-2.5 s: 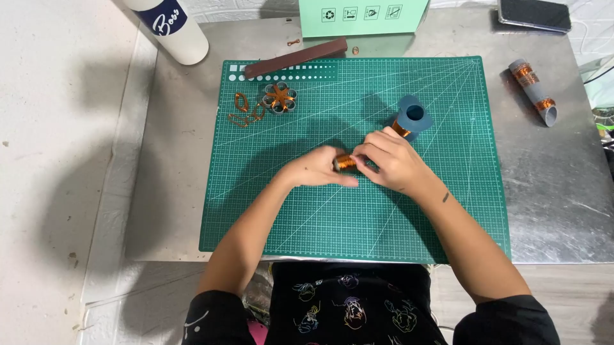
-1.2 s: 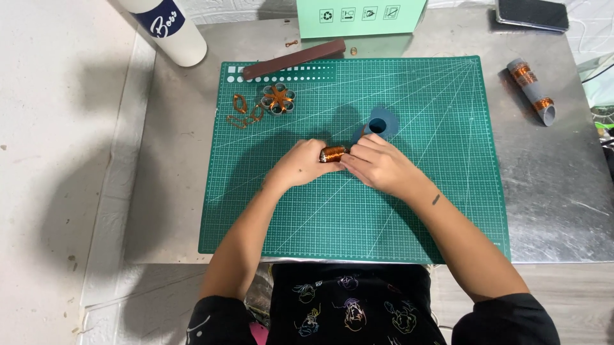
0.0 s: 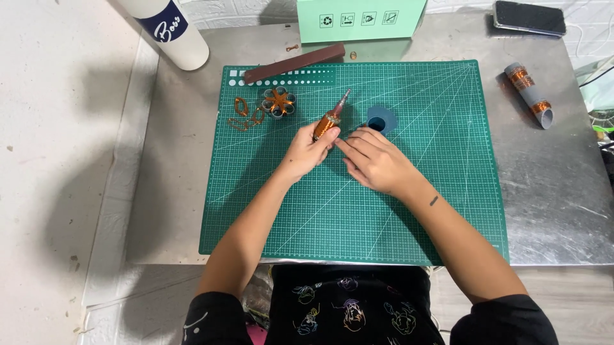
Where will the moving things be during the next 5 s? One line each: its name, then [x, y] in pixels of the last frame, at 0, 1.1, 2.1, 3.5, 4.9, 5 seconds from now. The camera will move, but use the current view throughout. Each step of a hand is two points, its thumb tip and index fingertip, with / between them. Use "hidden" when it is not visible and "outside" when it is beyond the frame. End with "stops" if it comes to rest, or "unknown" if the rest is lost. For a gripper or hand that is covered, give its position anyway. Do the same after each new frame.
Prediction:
copper-wire-wrapped pointed tool: [328, 124] [253, 94] [282, 103] [347, 158] [329, 133] [330, 145]
blue spool of copper wire: [378, 125] [402, 125] [450, 118] stops
left hand: [336, 131]/[334, 141] [262, 92]/[270, 105] [294, 108]/[296, 115] [355, 171]/[346, 169] [337, 149]/[334, 150] [340, 156]/[336, 161]
right hand: [342, 157]/[338, 144] [379, 129]/[394, 96] [367, 141]/[365, 113] [354, 155]/[358, 156] [349, 156]/[350, 156] [347, 156]/[348, 155]

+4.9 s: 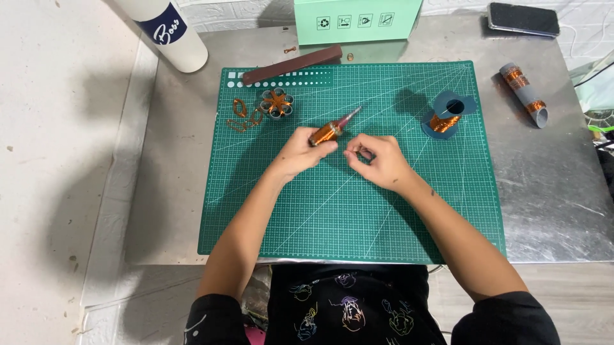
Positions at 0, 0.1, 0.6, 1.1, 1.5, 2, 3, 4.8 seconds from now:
copper-wire-wrapped pointed tool: [327, 132] [328, 144] [348, 175] [332, 135] [345, 181] [341, 152] [337, 136] [339, 138]
left hand: [335, 147]/[332, 149] [338, 155]/[334, 160] [360, 195]/[340, 191] [343, 144]/[337, 154] [354, 197]/[334, 196] [362, 175]/[344, 171] [347, 146]/[337, 148] [349, 148]/[334, 151]
right hand: [346, 155]/[348, 155] [345, 154]/[345, 154] [348, 159]/[352, 157] [348, 154]/[349, 155] [347, 166]/[351, 165] [347, 159]/[351, 157] [344, 23]/outside outside

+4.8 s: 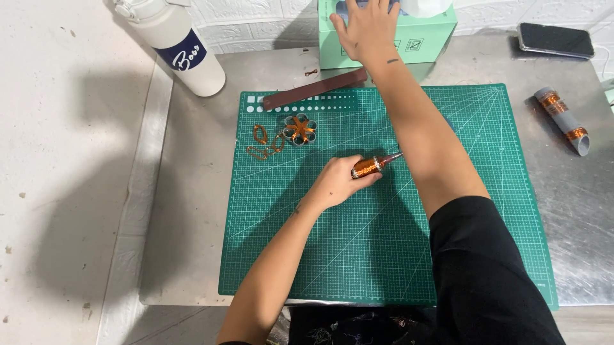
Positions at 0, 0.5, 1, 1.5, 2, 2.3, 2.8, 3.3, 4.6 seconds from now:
copper-wire-wrapped pointed tool: [367, 167] [367, 166] [349, 148] [313, 127] [220, 119] [196, 116] [360, 161] [369, 179] [373, 199]
blue spool of copper wire: [442, 136] [442, 136] [442, 136] [429, 141] [473, 145] [500, 131] [568, 161] stops
left hand: [379, 178]/[362, 179] [379, 177]/[361, 180] [362, 154]/[360, 157] [326, 130]/[324, 144] [228, 111]/[237, 124] [205, 116]/[213, 133] [370, 169]/[368, 171] [380, 192]/[370, 193] [386, 214]/[374, 215]

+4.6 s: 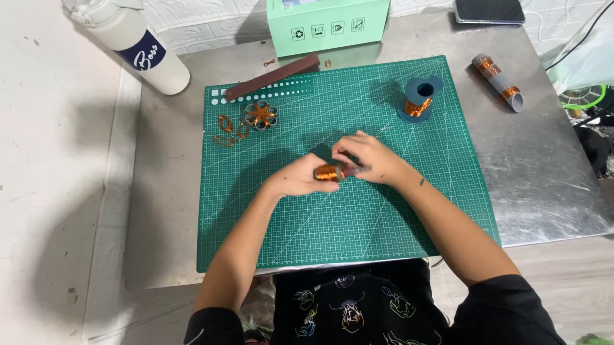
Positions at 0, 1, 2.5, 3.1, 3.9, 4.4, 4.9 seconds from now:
copper-wire-wrapped pointed tool: [329, 172] [309, 151] [287, 161] [234, 174] [324, 151] [326, 176] [332, 171]
left hand: [341, 185]/[332, 188] [328, 159]/[319, 165] [306, 182]/[291, 135] [242, 182]/[225, 167] [331, 169]/[323, 142] [329, 192]/[331, 181] [337, 183]/[332, 178]
right hand: [337, 163]/[336, 158] [332, 160]/[339, 164] [290, 166]/[302, 166] [237, 181]/[258, 179] [333, 153]/[344, 159] [339, 164]/[341, 165] [338, 165]/[340, 163]

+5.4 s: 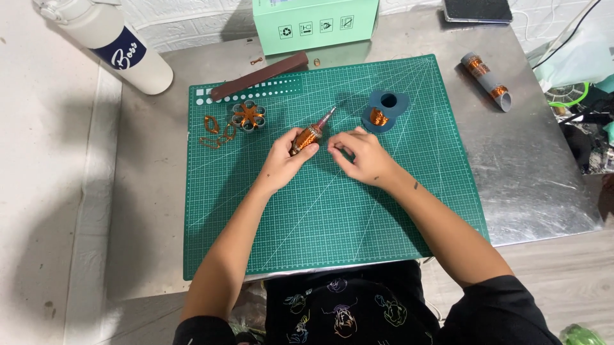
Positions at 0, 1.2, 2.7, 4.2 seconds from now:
copper-wire-wrapped pointed tool: [307, 138] [309, 143] [177, 107] [333, 184]
blue spool of copper wire: [384, 109] [384, 109] [410, 109] [394, 114]
left hand: [316, 147]/[315, 141] [318, 155]/[311, 138] [181, 102]/[194, 110] [340, 198]/[331, 190]
right hand: [332, 150]/[328, 148] [326, 155]/[329, 155] [379, 117]/[399, 82] [338, 152]/[339, 154]

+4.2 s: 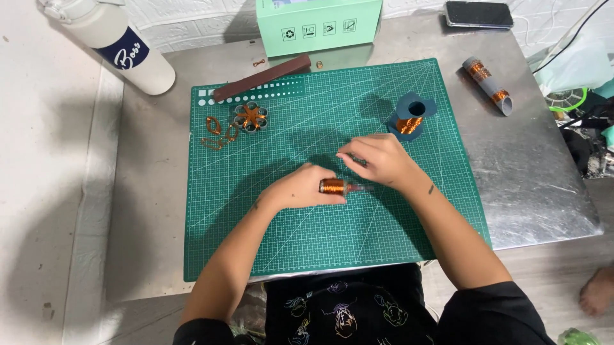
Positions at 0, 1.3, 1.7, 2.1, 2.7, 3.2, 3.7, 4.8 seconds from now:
copper-wire-wrapped pointed tool: [335, 186] [317, 155] [303, 169] [329, 181] [306, 171] [320, 182] [308, 147] [244, 112]
blue spool of copper wire: [411, 117] [411, 117] [411, 117] [411, 117] [411, 117] [411, 117] [411, 117] [348, 146]
left hand: [341, 200]/[333, 192] [320, 168]/[319, 161] [313, 185]/[316, 179] [330, 192]/[332, 186] [318, 190]/[315, 186] [326, 192]/[314, 195] [314, 159]/[307, 154] [256, 112]/[258, 123]
right hand: [341, 154]/[341, 156] [330, 167]/[330, 165] [325, 161]/[326, 161] [327, 167]/[327, 165] [323, 166]/[323, 165] [324, 173]/[330, 172] [324, 168]/[327, 168] [332, 155]/[338, 122]

